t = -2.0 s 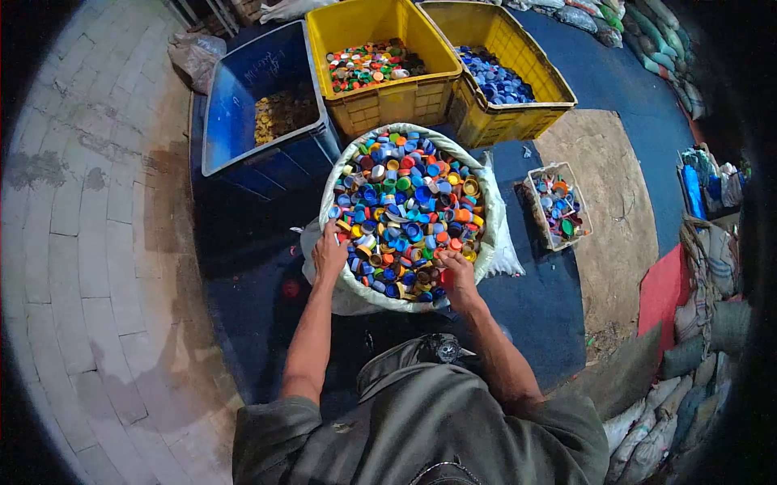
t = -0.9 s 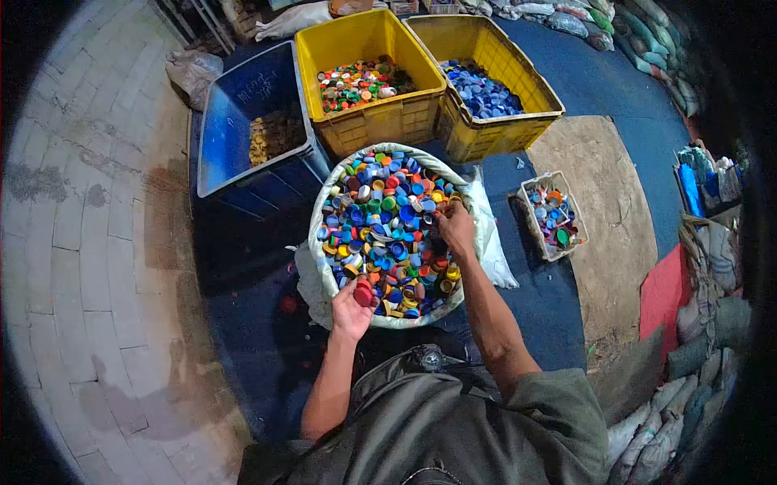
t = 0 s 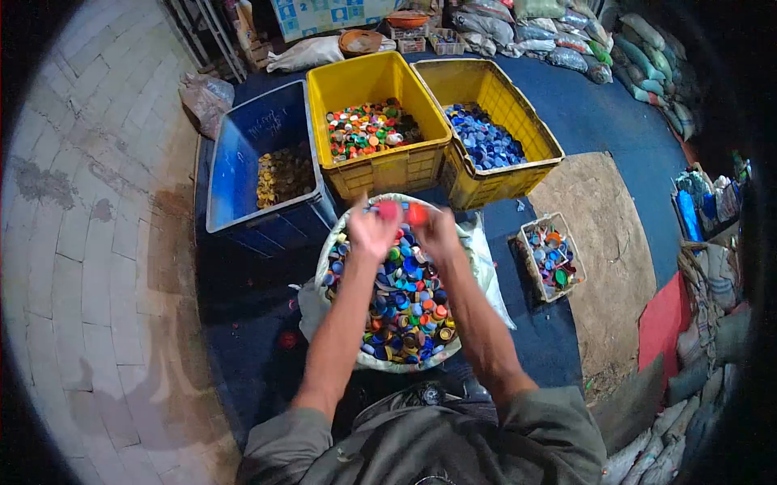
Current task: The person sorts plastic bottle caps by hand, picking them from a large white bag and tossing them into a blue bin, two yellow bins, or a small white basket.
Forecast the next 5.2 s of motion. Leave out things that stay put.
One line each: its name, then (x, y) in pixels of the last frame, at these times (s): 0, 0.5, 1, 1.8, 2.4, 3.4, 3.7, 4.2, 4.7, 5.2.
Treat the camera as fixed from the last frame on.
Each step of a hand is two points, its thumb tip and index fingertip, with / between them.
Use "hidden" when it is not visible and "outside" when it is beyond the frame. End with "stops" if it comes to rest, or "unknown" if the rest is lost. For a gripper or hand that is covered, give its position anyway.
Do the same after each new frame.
dark blue bottle caps: hidden hidden hidden hidden hidden hidden (455, 340) (448, 360) (435, 355) (423, 349)
left hand: (361, 194)/(387, 198) (364, 247)/(353, 238) (404, 307)/(390, 285) (364, 314)/(364, 305) (383, 350)/(377, 349) (394, 351)/(385, 341) (399, 348)/(390, 338) (401, 345)/(389, 336) (372, 332)/(371, 324) (368, 326)/(371, 323)
right hand: (423, 217)/(415, 213) (453, 242)/(453, 236) (456, 326)/(460, 315) (420, 334)/(428, 321) (400, 331)/(421, 316) (425, 323)/(444, 308) (461, 346)/(458, 329) (449, 354)/(447, 347) (414, 368)/(420, 353) (424, 348)/(430, 343)

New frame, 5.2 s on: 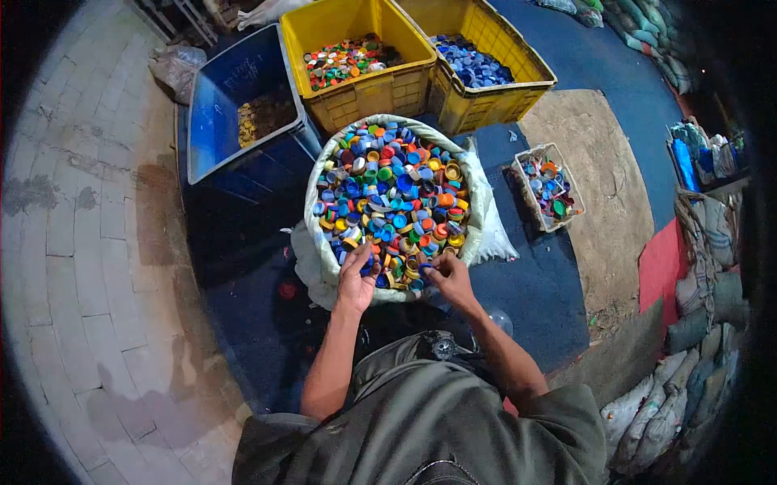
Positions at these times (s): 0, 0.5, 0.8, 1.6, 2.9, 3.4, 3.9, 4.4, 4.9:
dark blue bottle caps: (367, 267) (407, 243) (458, 151) hidden hidden hidden hidden hidden hidden
dark blue bottle caps: (426, 270) (463, 254) (492, 169) hidden hidden hidden hidden hidden hidden
pale gray-blue bottle caps: hidden hidden hidden hidden hidden hidden hidden (346, 227) (334, 254)
pale gray-blue bottle caps: hidden hidden hidden hidden (399, 222) (435, 241) (428, 244) (425, 241) hidden
left hand: (364, 247)/(368, 244) (401, 224)/(408, 228) (434, 118)/(456, 129) (346, 228)/(337, 225) (342, 235)/(330, 224) (351, 225)/(341, 206) (353, 226)/(344, 205) (345, 218)/(332, 206) (326, 248)/(337, 234)
right hand: (427, 270)/(433, 264) (474, 252)/(462, 240) (512, 169)/(501, 160) (460, 232)/(468, 218) (406, 225)/(408, 213) (438, 242)/(431, 226) (434, 247)/(427, 230) (430, 228)/(423, 225) (393, 200)/(386, 180)

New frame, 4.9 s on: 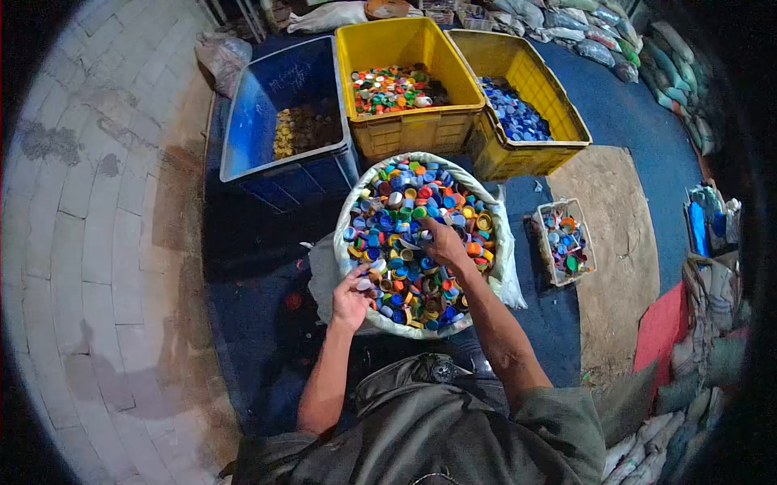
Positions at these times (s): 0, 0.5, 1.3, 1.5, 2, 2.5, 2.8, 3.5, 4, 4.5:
pale gray-blue bottle caps: (362, 285) (356, 262) (349, 232) (356, 226) (437, 253) hidden hidden hidden hidden hidden
pale gray-blue bottle caps: hidden hidden (431, 261) (451, 268) (482, 278) hidden hidden hidden hidden hidden
left hand: (356, 278)/(367, 265) (341, 271)/(339, 273) (352, 237)/(346, 227) (359, 231)/(353, 224) (427, 235)/(444, 240) (483, 80)/(489, 119) (417, 177)/(421, 179) (382, 279)/(378, 275) (384, 296)/(380, 292) (384, 299)/(381, 296)
right hand: (425, 242)/(423, 222) (422, 240)/(413, 222) (430, 266)/(443, 242) (454, 261)/(452, 247) (500, 275)/(484, 259) (584, 149)/(565, 136) (540, 249)/(539, 243) (467, 260)/(482, 241) (445, 237)/(460, 219) (451, 234)/(467, 218)

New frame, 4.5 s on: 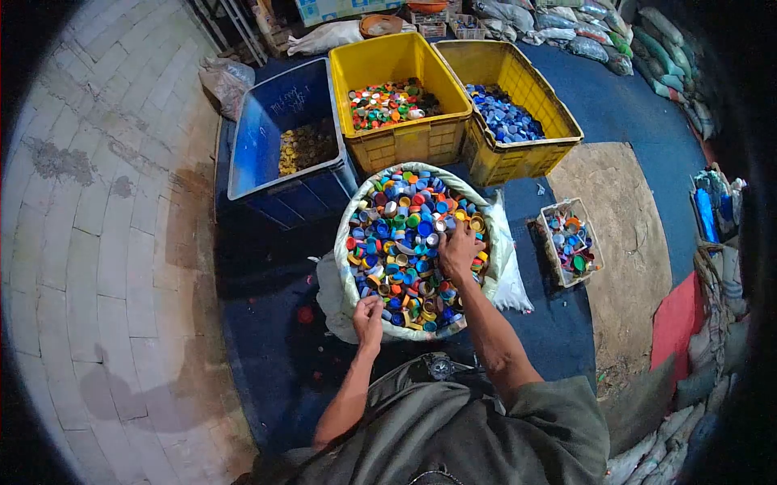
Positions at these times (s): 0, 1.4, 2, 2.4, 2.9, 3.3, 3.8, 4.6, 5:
turquoise bottle caps: hidden hidden (383, 289) (373, 303) hidden hidden hidden (467, 200) hidden
light blue bottle caps: hidden (470, 294) hidden hidden hidden (450, 288) (459, 297) (507, 222) hidden
left hand: (381, 301)/(378, 299) (418, 265)/(409, 256) (377, 275)/(387, 273) (368, 284)/(376, 283) (371, 283)/(374, 281) (387, 257)/(375, 250) (392, 250)/(382, 246) (460, 177)/(471, 183) (436, 119)/(447, 141)
right hand: (443, 236)/(457, 220) (484, 287)/(471, 278) (441, 258)/(446, 247) (433, 258)/(436, 243) (432, 251)/(438, 243) (460, 265)/(443, 264) (473, 276)/(457, 273) (527, 209)/(512, 206) (558, 187)/(549, 191)

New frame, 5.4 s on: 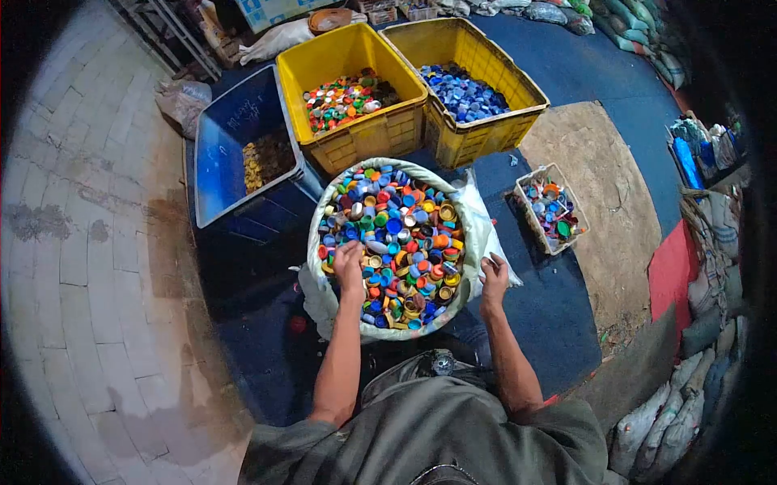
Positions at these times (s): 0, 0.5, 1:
left hand: (358, 245)/(354, 241) (394, 266)/(383, 253) (400, 254)/(389, 237)
right hand: (485, 260)/(491, 254) (470, 283)/(481, 271) (482, 299)/(494, 287)

